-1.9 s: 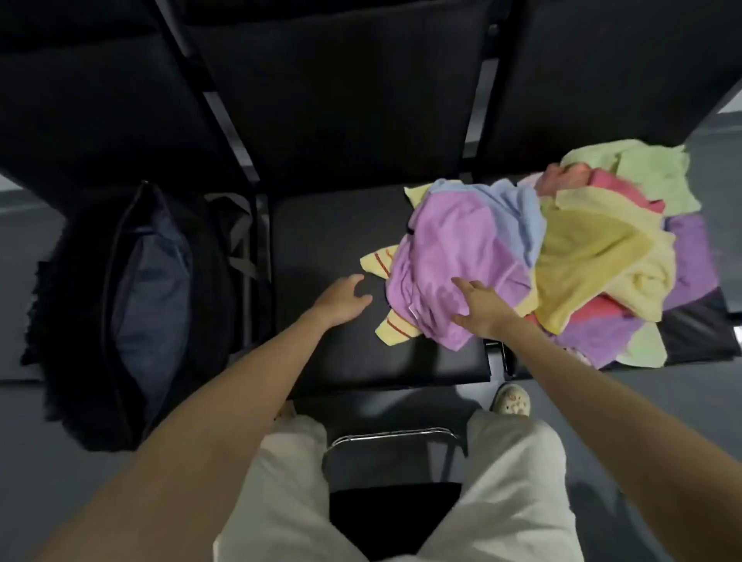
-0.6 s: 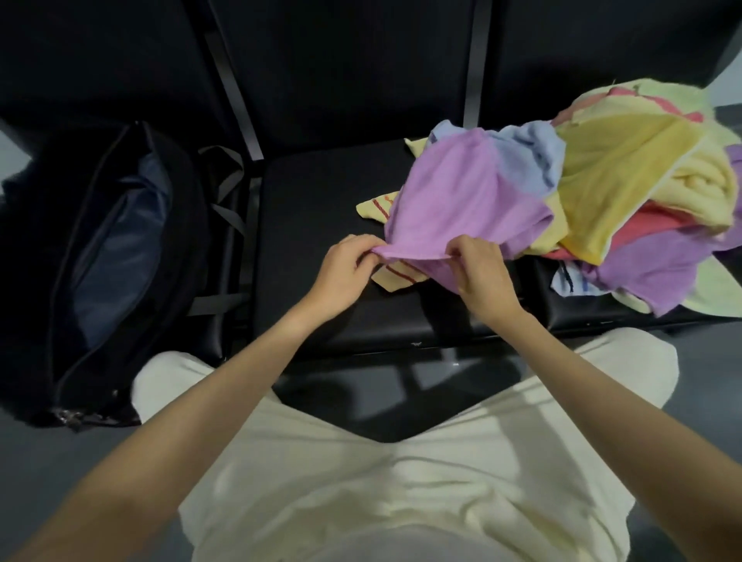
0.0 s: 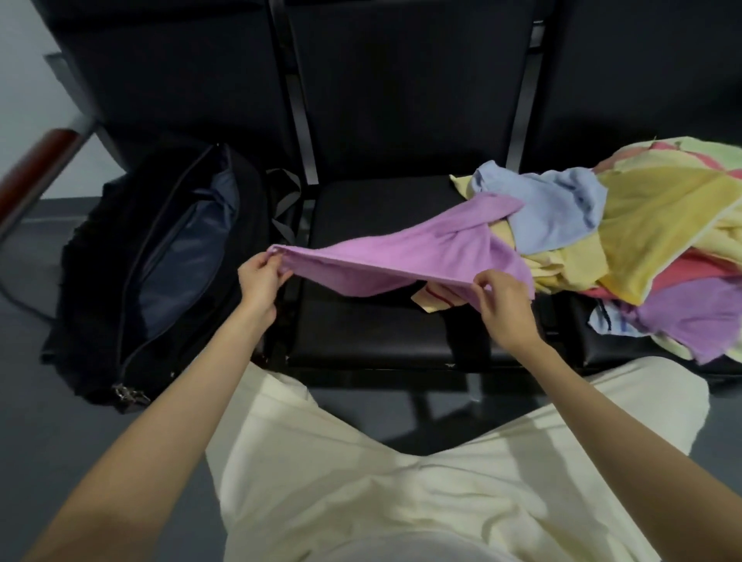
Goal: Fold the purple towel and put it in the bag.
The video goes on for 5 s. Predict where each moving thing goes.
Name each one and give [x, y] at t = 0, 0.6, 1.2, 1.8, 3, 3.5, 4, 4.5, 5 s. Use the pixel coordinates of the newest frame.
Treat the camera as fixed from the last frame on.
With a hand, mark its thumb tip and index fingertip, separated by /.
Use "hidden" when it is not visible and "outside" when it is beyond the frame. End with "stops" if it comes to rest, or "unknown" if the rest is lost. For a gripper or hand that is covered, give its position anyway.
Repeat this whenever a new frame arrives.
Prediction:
purple towel: [417, 253] [409, 267] [409, 261] [399, 275] [389, 280] [407, 285] [406, 286] [399, 285] [400, 282]
left hand: [281, 257]/[289, 253] [406, 310]/[411, 304] [415, 301]/[417, 302] [313, 317]/[319, 321] [317, 225]/[323, 219] [375, 289]/[374, 282] [369, 278]/[365, 272] [395, 277]/[398, 270] [402, 280]/[394, 270]
right hand: [478, 286]/[477, 291] [428, 298]/[429, 302] [431, 292]/[431, 278] [487, 303]/[492, 300] [430, 307]/[417, 305] [457, 373]/[462, 336] [461, 354]/[458, 349] [417, 283]/[422, 248] [414, 281]/[412, 275]

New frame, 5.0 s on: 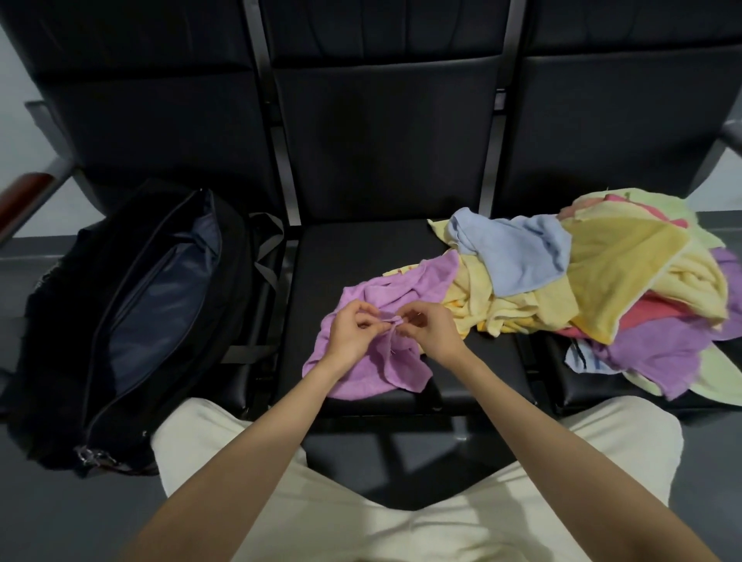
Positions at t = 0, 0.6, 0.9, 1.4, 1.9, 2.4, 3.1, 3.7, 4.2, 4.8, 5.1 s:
purple towel: [385, 327] [372, 329] [372, 292] [375, 256] [379, 257] [389, 164] [372, 305] [365, 306] [371, 302] stops
left hand: [388, 326]/[379, 316] [299, 351]/[296, 348] [268, 313]/[269, 307] [233, 135]/[237, 126] [226, 152]/[233, 150] [224, 84]/[241, 79] [274, 371]/[280, 374] [385, 361]/[379, 343] [431, 336]/[428, 333] [426, 343]/[417, 343] [421, 340]/[410, 336]
right hand: [399, 327]/[397, 320] [430, 275]/[428, 270] [470, 224]/[469, 219] [519, 142]/[519, 135] [525, 150]/[520, 150] [528, 92]/[529, 86] [453, 335]/[458, 336] [446, 332]/[449, 327] [456, 315]/[455, 312] [442, 260]/[452, 256] [439, 238]/[439, 244]

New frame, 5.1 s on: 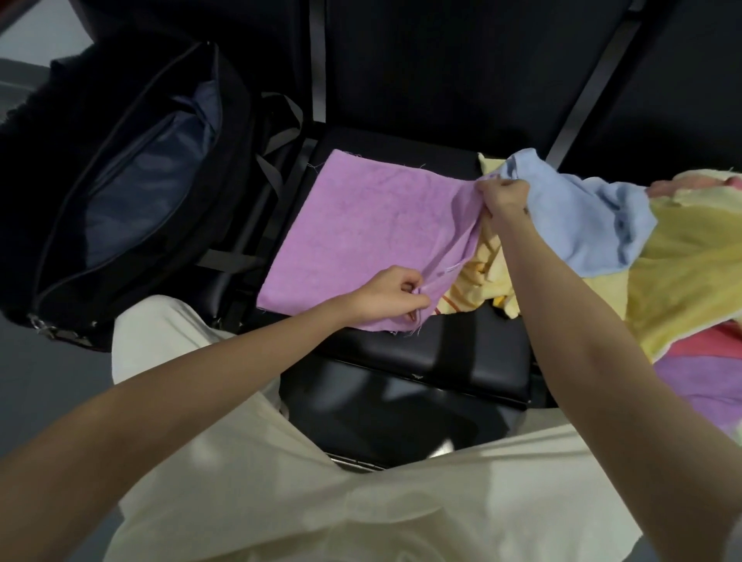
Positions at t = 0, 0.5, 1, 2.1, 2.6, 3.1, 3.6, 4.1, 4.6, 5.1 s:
purple towel: [373, 235] [372, 241] [364, 246] [364, 260] [366, 256] [364, 255] [356, 273] [361, 278] [368, 278] [262, 203]
left hand: [421, 302]/[409, 296] [306, 284]/[294, 289] [262, 296]/[259, 302] [287, 341]/[288, 330] [308, 259]/[300, 251] [297, 322]/[301, 305] [289, 326]/[282, 325] [293, 247]/[284, 233] [307, 284]/[286, 280] [138, 195]/[125, 188]
right hand: [484, 182]/[482, 190] [384, 137]/[383, 140] [324, 181]/[325, 181] [380, 343]/[381, 345] [393, 273]/[398, 275] [393, 336]/[383, 314] [373, 323]/[378, 323] [378, 257]/[399, 262] [368, 286]/[389, 288] [219, 215]/[248, 205]

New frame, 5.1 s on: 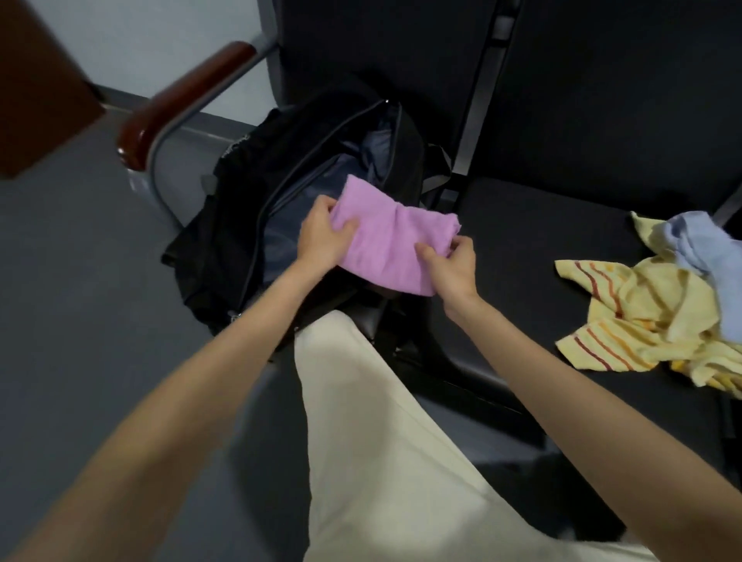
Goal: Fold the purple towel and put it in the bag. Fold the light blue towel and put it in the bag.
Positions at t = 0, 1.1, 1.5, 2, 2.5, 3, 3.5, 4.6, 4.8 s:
purple towel: [391, 239] [277, 254] [246, 243] stops
light blue towel: [710, 261] [710, 261] [710, 261] [710, 261] [710, 261] outside outside [693, 340] [628, 335]
left hand: [353, 220]/[340, 213] [228, 234]/[228, 224] [317, 227]/[301, 200] [563, 276]/[562, 240] [706, 311]/[727, 300] outside outside [688, 310]/[677, 312] [628, 285]/[617, 280]
right hand: [421, 245]/[443, 238] [290, 265]/[306, 234] [392, 246]/[406, 205] [648, 337]/[681, 306] outside outside outside outside [697, 394]/[738, 419]

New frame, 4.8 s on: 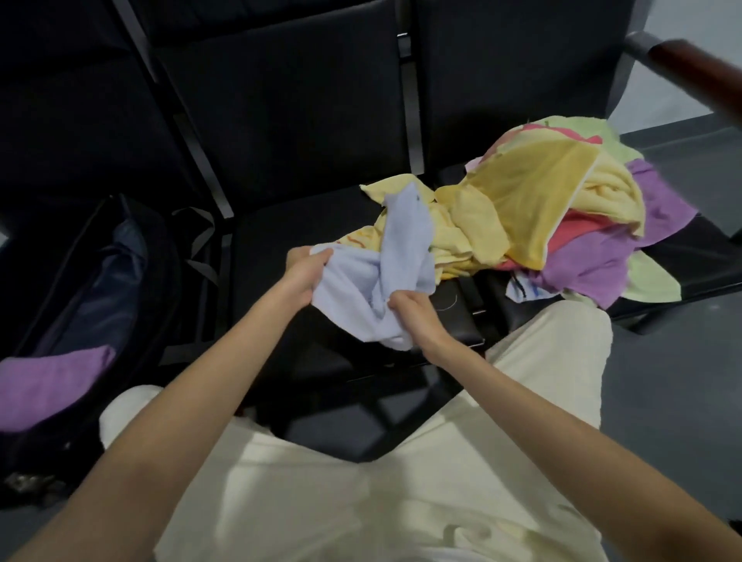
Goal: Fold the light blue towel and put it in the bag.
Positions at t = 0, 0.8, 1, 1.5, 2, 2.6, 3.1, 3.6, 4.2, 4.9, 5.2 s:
light blue towel: [380, 278] [346, 314] [347, 311] [363, 304] [358, 311] [358, 310] [356, 317] [349, 320] [350, 320] [346, 267] [341, 271]
left hand: [331, 251]/[328, 251] [255, 340]/[235, 322] [236, 348]/[230, 338] [271, 287]/[263, 283] [261, 300]/[242, 291] [262, 300]/[252, 295] [260, 312]/[253, 307] [268, 302]/[247, 302] [276, 325]/[261, 321] [228, 298]/[220, 298] [203, 289]/[199, 288]
right hand: [394, 302]/[407, 306] [346, 256]/[359, 237] [348, 255]/[355, 254] [414, 297]/[429, 295] [362, 282]/[354, 266] [338, 267]/[340, 250] [326, 321]/[321, 328] [298, 300]/[298, 298] [295, 284]/[293, 281] [383, 164]/[383, 163] [412, 182]/[410, 182]

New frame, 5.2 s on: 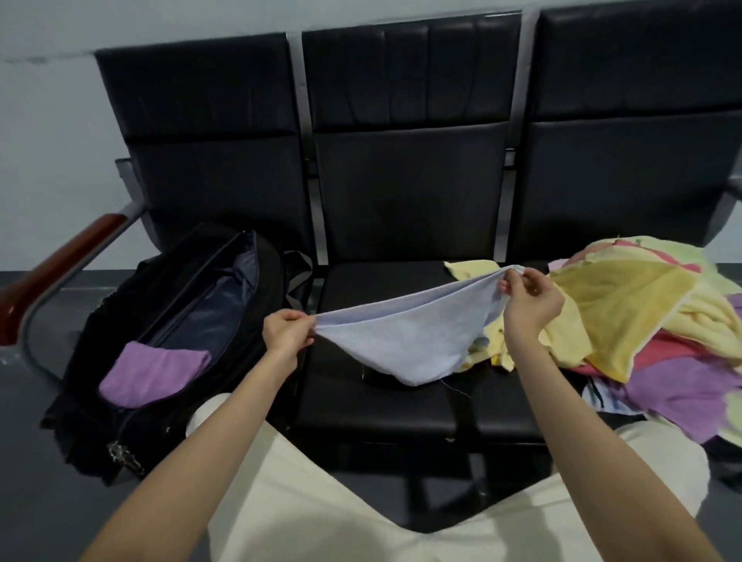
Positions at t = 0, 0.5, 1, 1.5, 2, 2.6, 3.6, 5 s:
light blue towel: [417, 334] [411, 298] [408, 245] [391, 301] [390, 344] [391, 344] [391, 346] [378, 344]
left hand: [311, 321]/[311, 320] [288, 224]/[290, 224] [296, 162]/[303, 158] [289, 305]/[297, 305] [306, 413]/[306, 411] [452, 393]/[453, 387] [481, 419]/[472, 405] [381, 377]/[374, 377]
right hand: [514, 272]/[512, 272] [542, 216]/[538, 222] [524, 180]/[525, 180] [486, 300]/[490, 303] [455, 376]/[462, 368] [467, 380]/[475, 380] [456, 285]/[467, 282] [430, 266]/[442, 263]

